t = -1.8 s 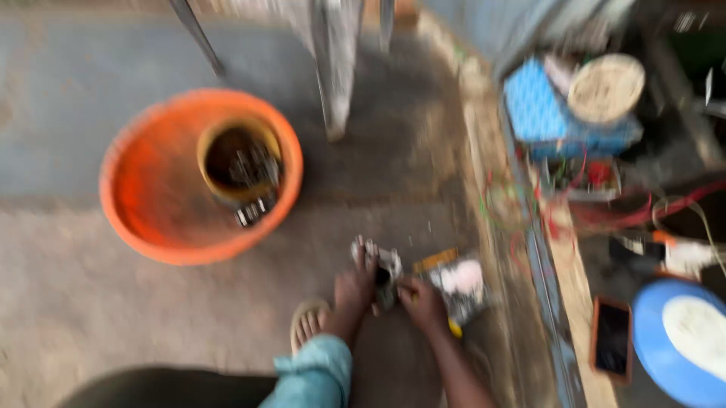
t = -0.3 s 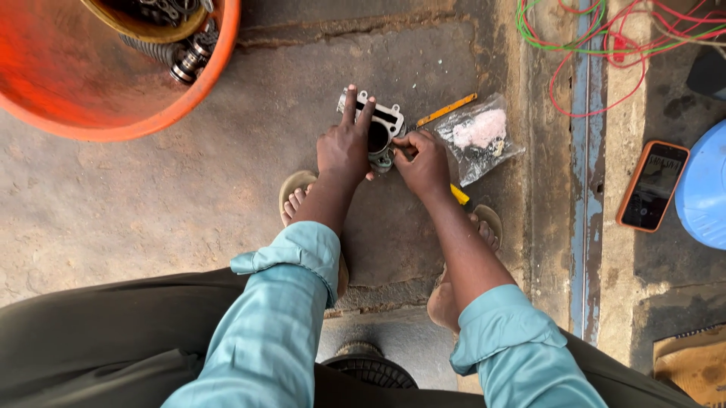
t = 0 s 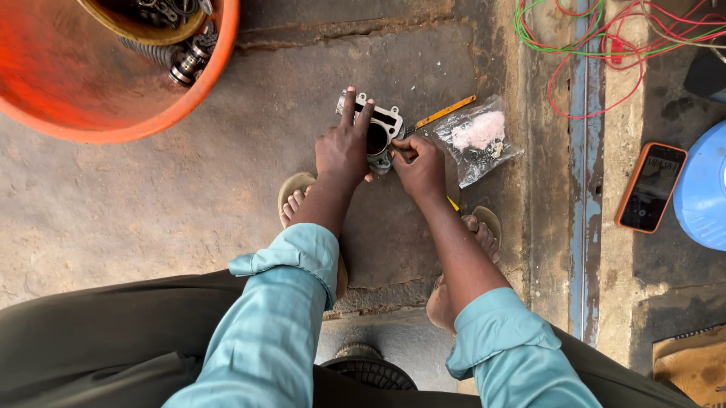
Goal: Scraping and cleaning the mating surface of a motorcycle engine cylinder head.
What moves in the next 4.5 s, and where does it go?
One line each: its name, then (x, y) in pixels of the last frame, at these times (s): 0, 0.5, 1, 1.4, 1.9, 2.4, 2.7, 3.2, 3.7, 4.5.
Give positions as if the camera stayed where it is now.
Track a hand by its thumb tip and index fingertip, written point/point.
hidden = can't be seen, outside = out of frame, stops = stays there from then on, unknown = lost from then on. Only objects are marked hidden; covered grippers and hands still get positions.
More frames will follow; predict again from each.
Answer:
yellow utility knife: (451, 203) (447, 207) (447, 208) (445, 210) (444, 214) (445, 215) (443, 217) (448, 214) stops

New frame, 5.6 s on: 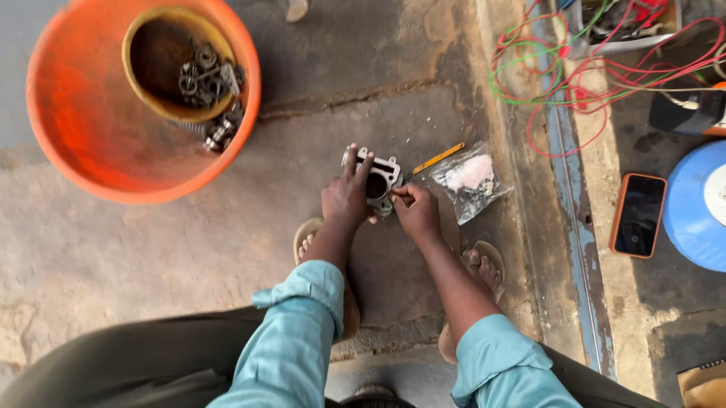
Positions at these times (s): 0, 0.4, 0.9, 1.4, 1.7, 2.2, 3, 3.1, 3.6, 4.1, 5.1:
left hand: (370, 225)/(370, 156) (370, 224)/(371, 155) (370, 222)/(371, 155) (369, 225)/(371, 156) (372, 225)/(369, 157) (382, 219)/(361, 165) (370, 207)/(359, 162) (370, 207)/(359, 163) (369, 207)/(360, 165) (370, 210)/(360, 163) (372, 212)/(362, 161)

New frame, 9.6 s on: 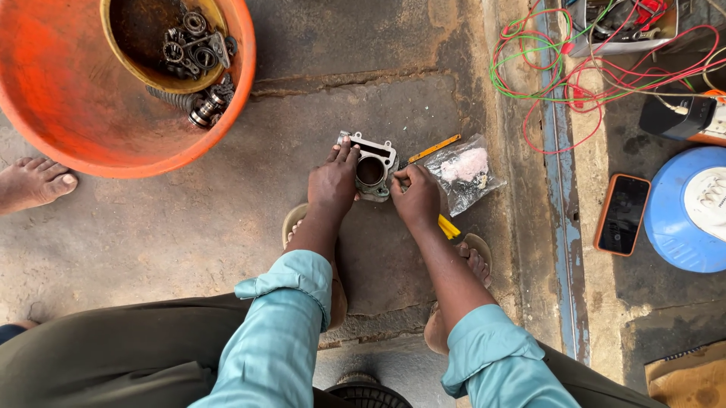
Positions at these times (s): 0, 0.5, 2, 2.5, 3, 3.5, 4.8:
left hand: (352, 193)/(355, 146) (351, 186)/(354, 145) (349, 171)/(354, 146) stops

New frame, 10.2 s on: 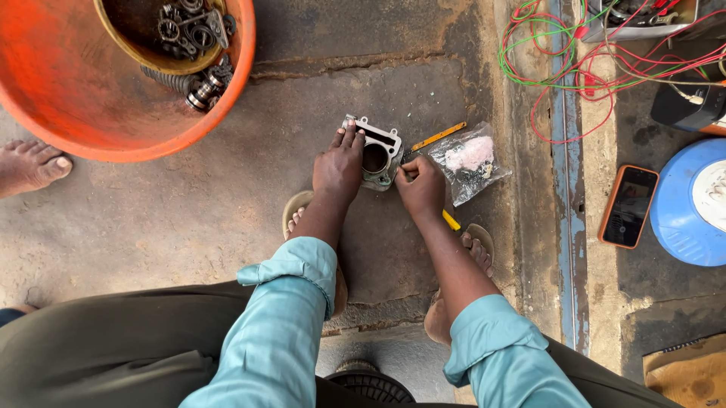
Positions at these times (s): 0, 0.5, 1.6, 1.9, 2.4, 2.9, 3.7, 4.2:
yellow utility knife: (448, 219) (446, 217) (442, 220) (443, 222) (451, 220) (528, 223) (658, 230) hidden
right hand: (397, 171)/(405, 173) (393, 171)/(400, 172) (389, 175)/(398, 174) (389, 176)/(398, 175) (407, 167)/(415, 168) (614, 221)/(680, 214) (639, 237)/(679, 209) (602, 179)/(621, 159)

